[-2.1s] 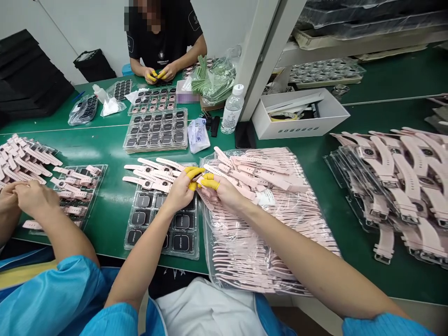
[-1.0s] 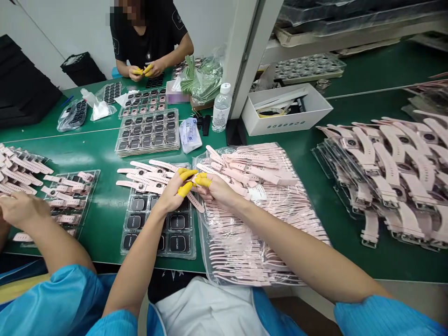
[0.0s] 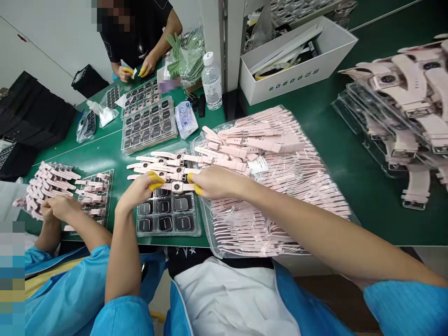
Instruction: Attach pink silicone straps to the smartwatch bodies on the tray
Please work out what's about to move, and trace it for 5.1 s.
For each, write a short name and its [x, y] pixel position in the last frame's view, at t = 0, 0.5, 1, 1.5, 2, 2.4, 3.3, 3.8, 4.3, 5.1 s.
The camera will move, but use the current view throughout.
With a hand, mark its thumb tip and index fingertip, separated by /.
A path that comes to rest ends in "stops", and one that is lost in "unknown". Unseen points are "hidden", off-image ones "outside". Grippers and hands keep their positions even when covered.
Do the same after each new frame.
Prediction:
pink smartwatch body: hidden hidden hidden [159, 190] [177, 155] [188, 160] [188, 159] [190, 159] [191, 162] [188, 160]
left hand: [161, 183]/[165, 183] [161, 187]/[162, 185] [161, 193]/[163, 189] [158, 190]/[161, 188] [176, 151]/[175, 152] [185, 167]/[190, 154] [183, 164]/[191, 149] [186, 164]/[194, 154] [186, 166]/[194, 157] [187, 163]/[190, 153]
right hand: [198, 187]/[197, 189] [205, 170]/[207, 171] [229, 165]/[226, 165] [199, 162]/[198, 157] [189, 153]/[199, 155] [183, 168]/[189, 171] [185, 164]/[198, 167] [189, 162]/[201, 167] [188, 161]/[203, 171] [186, 160]/[197, 169]

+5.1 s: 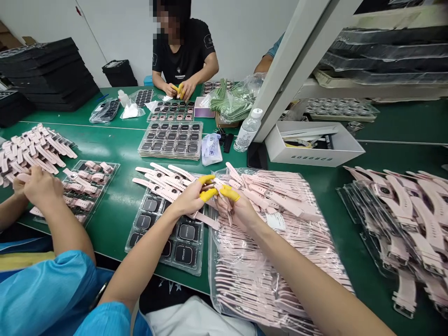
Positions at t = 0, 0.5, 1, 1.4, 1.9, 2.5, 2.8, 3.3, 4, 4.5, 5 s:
pink smartwatch body: [209, 185] [169, 166] [212, 188] [212, 189] [213, 189] [217, 186] [192, 187] [190, 193] [190, 193] hidden hidden
pink smartwatch body: hidden hidden hidden hidden hidden hidden hidden hidden [150, 206] [200, 174] [203, 180]
pink silicone strap pair: [222, 194] [198, 186] [221, 200] [221, 201] [222, 202] [227, 190] [209, 189] [209, 202] [209, 202] hidden hidden
pink silicone strap pair: hidden hidden hidden hidden hidden hidden hidden hidden [244, 209] [239, 193] [215, 190]
left hand: [214, 189]/[217, 180] [175, 160]/[173, 163] [209, 193]/[222, 183] [209, 192]/[222, 183] [213, 193]/[224, 183] [214, 192]/[226, 179] [175, 190]/[180, 189] [160, 197]/[161, 198] [145, 205]/[148, 203] [206, 176]/[205, 173] [209, 183]/[206, 177]
right hand: [219, 187]/[224, 200] [210, 198]/[213, 205] [213, 194]/[218, 200] [215, 192]/[221, 200] [217, 190]/[225, 200] [218, 192]/[221, 195] [208, 204]/[212, 210] [191, 222]/[195, 219] [249, 198]/[248, 199] [240, 188]/[231, 183] [214, 187]/[215, 194]

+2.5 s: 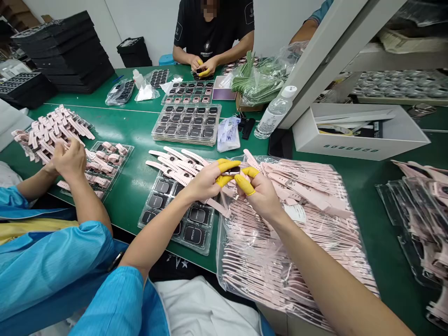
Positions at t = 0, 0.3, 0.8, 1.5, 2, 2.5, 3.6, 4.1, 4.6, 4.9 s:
pink smartwatch body: [232, 171] [204, 172] [202, 177] [202, 177] hidden hidden hidden hidden hidden hidden
pink smartwatch body: hidden hidden hidden [162, 187] [215, 158] [217, 165] [231, 169] [228, 174] stops
pink silicone strap pair: [242, 176] [223, 175] [222, 187] [222, 187] hidden hidden hidden hidden hidden hidden
pink silicone strap pair: hidden hidden hidden [259, 196] [258, 177] [230, 174] [242, 181] [240, 183] stops
left hand: [229, 177]/[243, 164] [188, 173]/[192, 172] [172, 180]/[172, 181] [157, 186]/[159, 185] [221, 160]/[220, 157] [223, 168]/[220, 162] [228, 174]/[242, 164] [228, 176]/[238, 172] [227, 177]/[235, 175] [226, 179]/[231, 178]
right hand: [234, 176]/[236, 181] [221, 188]/[224, 195] [202, 205]/[206, 203] [266, 185]/[265, 186] [261, 172]/[250, 167] [230, 171]/[229, 179] [239, 170]/[241, 179] [234, 172]/[238, 184] [230, 173]/[236, 185] [232, 171]/[234, 182]

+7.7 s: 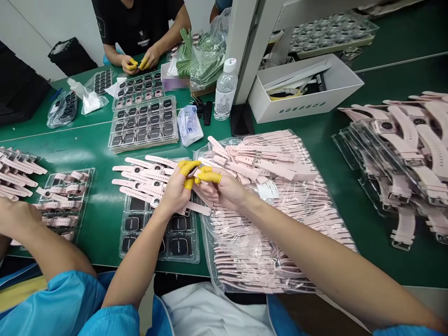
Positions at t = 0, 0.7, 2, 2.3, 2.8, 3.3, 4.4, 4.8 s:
pink smartwatch body: [193, 172] [199, 167] [134, 204] stops
pink smartwatch body: hidden hidden hidden hidden [177, 219] [185, 172] [192, 178] [192, 182]
pink silicone strap pair: [203, 189] [208, 189] [153, 204] [154, 206] [154, 206] hidden hidden hidden
pink silicone strap pair: hidden hidden hidden [235, 156] [215, 168] [197, 183] [202, 188] [202, 188]
left hand: [191, 175]/[202, 161] [200, 175]/[208, 156] [128, 203]/[126, 199] [122, 196]/[121, 195] [178, 227]/[179, 230] [187, 175]/[191, 163] [192, 185]/[201, 176] [193, 188]/[200, 178]
right hand: [197, 176]/[203, 179] [202, 168]/[207, 175] [248, 175]/[240, 167] [248, 176]/[240, 170] [206, 170]/[210, 165] [191, 181]/[197, 185] [194, 184]/[202, 188] [192, 185]/[203, 188]

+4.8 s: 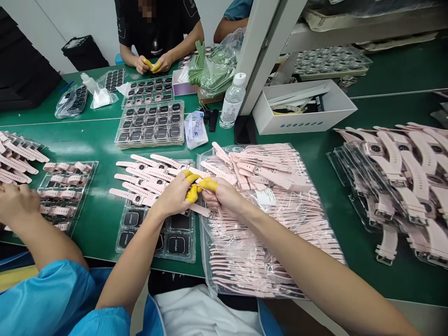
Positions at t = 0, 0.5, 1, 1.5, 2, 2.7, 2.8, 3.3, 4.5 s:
pink smartwatch body: [195, 183] [170, 169] [197, 177] [198, 176] [199, 179] [171, 201] [172, 222] [176, 222] [176, 222]
pink smartwatch body: hidden hidden hidden hidden hidden [156, 222] [156, 222] [155, 221] [143, 182]
pink silicone strap pair: [206, 189] [191, 180] [205, 191] [206, 193] [209, 197] [191, 208] [191, 231] [195, 235] [195, 235]
left hand: [196, 189]/[204, 180] [176, 167]/[175, 165] [194, 185]/[205, 169] [196, 183]/[207, 168] [199, 184]/[208, 172] [153, 201]/[159, 199] [156, 212]/[161, 214] [153, 217]/[156, 216] [147, 189]/[147, 180]
right hand: [196, 185]/[206, 189] [193, 182]/[198, 193] [195, 187]/[202, 191] [200, 180]/[205, 184] [199, 180]/[205, 185] [196, 212]/[193, 209] [199, 231]/[196, 227] [206, 203]/[213, 204] [205, 255]/[213, 251]

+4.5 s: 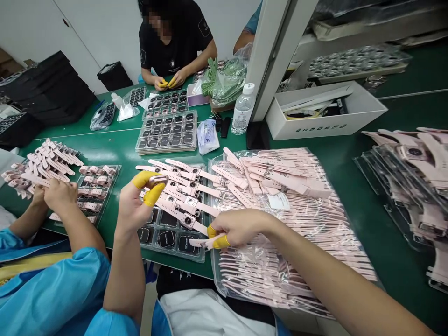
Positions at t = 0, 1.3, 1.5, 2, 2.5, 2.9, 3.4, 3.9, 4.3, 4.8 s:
pink smartwatch body: [158, 179] [204, 175] [204, 175] [204, 178] [171, 165] [196, 170] [205, 179] stops
pink silicone strap pair: [204, 243] [212, 184] [214, 184] [214, 184] [197, 180] [210, 178] [213, 188] [216, 192] stops
left hand: [162, 185]/[162, 178] [202, 181]/[212, 169] [205, 182]/[214, 169] [206, 184]/[213, 173] [179, 164]/[178, 163] [199, 173]/[201, 165] [202, 186]/[217, 171] [206, 182]/[215, 168] [209, 183]/[218, 172] [210, 184]/[217, 173]
right hand: [213, 251]/[221, 250] [208, 180]/[215, 185] [211, 177]/[219, 185] [210, 177]/[217, 185] [203, 182]/[210, 196] [210, 174]/[215, 180] [205, 185]/[212, 192] [209, 177]/[214, 184] [212, 179]/[220, 187] [210, 177]/[216, 185]

